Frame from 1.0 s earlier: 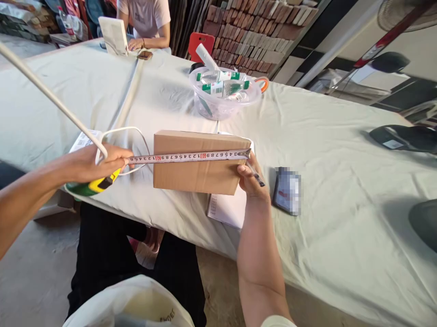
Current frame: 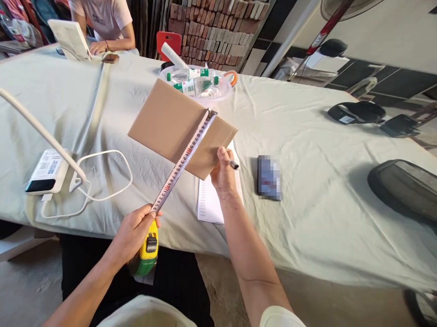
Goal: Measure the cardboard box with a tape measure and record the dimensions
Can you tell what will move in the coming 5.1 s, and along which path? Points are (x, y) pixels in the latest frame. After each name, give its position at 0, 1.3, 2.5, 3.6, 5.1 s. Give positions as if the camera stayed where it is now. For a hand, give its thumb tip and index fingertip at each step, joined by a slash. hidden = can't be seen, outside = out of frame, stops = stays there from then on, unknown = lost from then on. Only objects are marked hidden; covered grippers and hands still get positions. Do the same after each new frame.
brown cardboard box: (182, 129) (151, 130) stops
yellow and green tape measure: (147, 249) (189, 193) stops
pen: (232, 163) (233, 174) (233, 175) stops
left hand: (157, 211)/(160, 219) (203, 177)/(208, 176) stops
right hand: (219, 146)/(222, 154) (217, 166)/(217, 173) (219, 169)/(218, 173) (221, 170)/(220, 174) (223, 170)/(222, 175)

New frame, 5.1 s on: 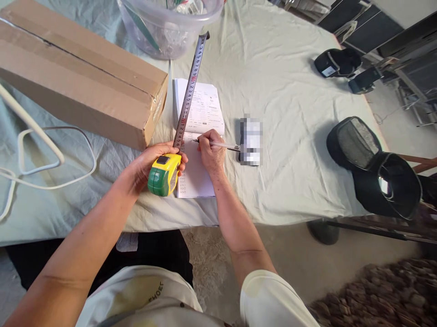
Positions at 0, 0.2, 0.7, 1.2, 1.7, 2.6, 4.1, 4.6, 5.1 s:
brown cardboard box: (82, 76) (82, 76) (82, 76) (82, 76) (84, 80) (97, 85) (107, 111) (135, 123) (146, 158)
yellow and green tape measure: (164, 174) (164, 174) (153, 199) (107, 171) (70, 149) (128, 201) (95, 285) (55, 289) outside
pen: (218, 144) (224, 143) (214, 150) (192, 154) (185, 161) (204, 149) (186, 147) (224, 151) (236, 159)
left hand: (181, 153)/(184, 147) (181, 153)/(184, 148) (174, 166)/(185, 161) unknown
right hand: (204, 137)/(202, 143) (211, 129)/(207, 136) (198, 132)/(202, 133) (169, 161)/(181, 134) (162, 169)/(170, 136) (175, 155)/(191, 127) (161, 167)/(177, 127) (197, 143)/(197, 117) (208, 155)/(202, 132)

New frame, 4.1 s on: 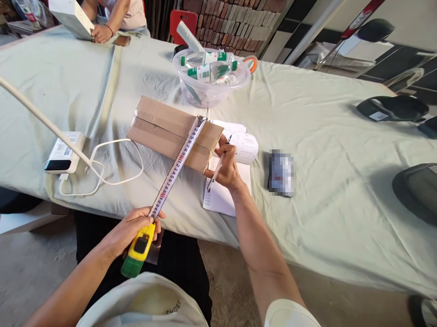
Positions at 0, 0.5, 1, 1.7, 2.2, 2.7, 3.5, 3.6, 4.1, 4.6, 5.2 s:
brown cardboard box: (175, 134) (190, 142) (193, 163) (191, 133) (198, 115) (198, 116) (174, 122) (172, 123) (171, 119) stops
yellow and green tape measure: (139, 250) (123, 234) (83, 201) (122, 229) (165, 232) (166, 229) (166, 226) (172, 225) (200, 195) (201, 186) (201, 186)
pen: (218, 164) (250, 169) (259, 175) (251, 164) (256, 160) (249, 161) (209, 161) (207, 162) (255, 170) (245, 168) (244, 168)
left hand: (158, 218)/(165, 218) (150, 206)/(152, 212) (106, 151)/(115, 162) (148, 200)/(151, 204) (170, 201)/(176, 206) (170, 200)/(177, 199) (173, 197)/(176, 197) (181, 196)/(184, 196) (211, 178)/(211, 173) (213, 172)/(216, 171) (213, 173)/(216, 173)
right hand: (198, 176)/(213, 150) (228, 159)/(229, 144) (236, 168)/(232, 154) (234, 148)/(230, 150) (240, 140)/(234, 149) (235, 141)/(236, 151) (191, 156)/(210, 149) (194, 158)/(208, 149) (238, 155)/(231, 161) (229, 158)/(229, 166) (229, 158)/(229, 167)

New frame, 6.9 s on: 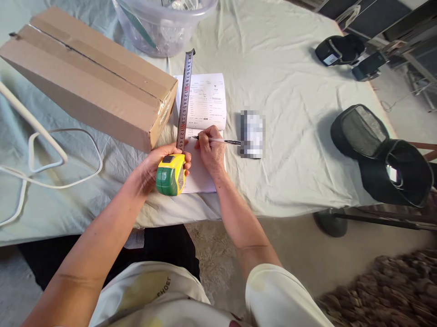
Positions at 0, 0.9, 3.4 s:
brown cardboard box: (93, 79) (93, 79) (125, 104)
yellow and green tape measure: (171, 174) (171, 175) (84, 184)
pen: (217, 140) (217, 140) (195, 151)
left hand: (183, 154)/(191, 146) (184, 154)/(191, 146) (78, 158)/(51, 128)
right hand: (202, 133)/(203, 141) (202, 132)/(204, 141) (173, 164)/(198, 99)

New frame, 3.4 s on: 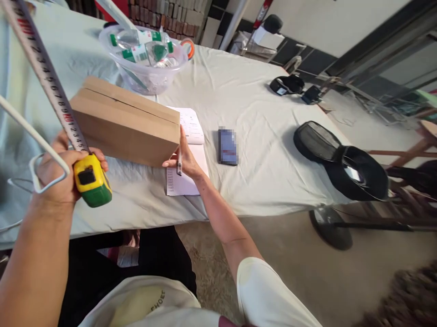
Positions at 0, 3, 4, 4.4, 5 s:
brown cardboard box: (126, 124) (149, 140) (122, 121) (107, 114) (107, 114)
yellow and green tape measure: (92, 180) (71, 241) (124, 225) (159, 193) (157, 184)
pen: (180, 158) (202, 159) (173, 159) (205, 152) (199, 153)
left hand: (91, 159)/(76, 139) (102, 197)/(108, 201) (133, 195)/(138, 197) (166, 172)/(173, 166) (166, 166)/(172, 160)
right hand: (161, 166)/(180, 121) (187, 151)/(179, 140) (160, 155)/(172, 124) (197, 135)/(189, 129) (181, 142)/(182, 154)

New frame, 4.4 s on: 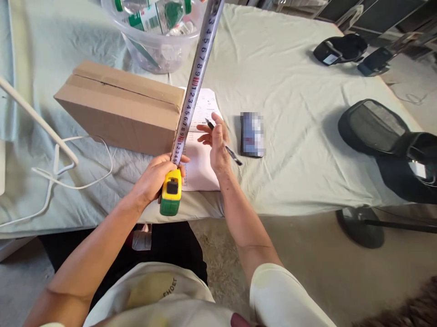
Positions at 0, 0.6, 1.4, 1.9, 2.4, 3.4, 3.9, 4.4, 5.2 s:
yellow and green tape measure: (171, 191) (169, 180) (169, 181) (169, 181) (168, 181) (168, 181) (168, 181) (168, 180) (146, 196)
pen: (225, 144) (216, 144) (217, 145) (217, 145) (218, 145) (218, 146) (220, 145) (220, 144) (199, 154)
left hand: (179, 168)/(187, 161) (179, 160)/(185, 152) (179, 160)/(185, 152) (179, 160)/(184, 152) (179, 161)/(183, 153) (179, 162)/(180, 156) (179, 161)/(182, 154) (180, 162)/(182, 155) (156, 168)/(165, 153)
right hand: (217, 123)/(206, 115) (195, 132)/(197, 145) (195, 134)/(196, 146) (195, 135)/(196, 146) (198, 135)/(197, 145) stops

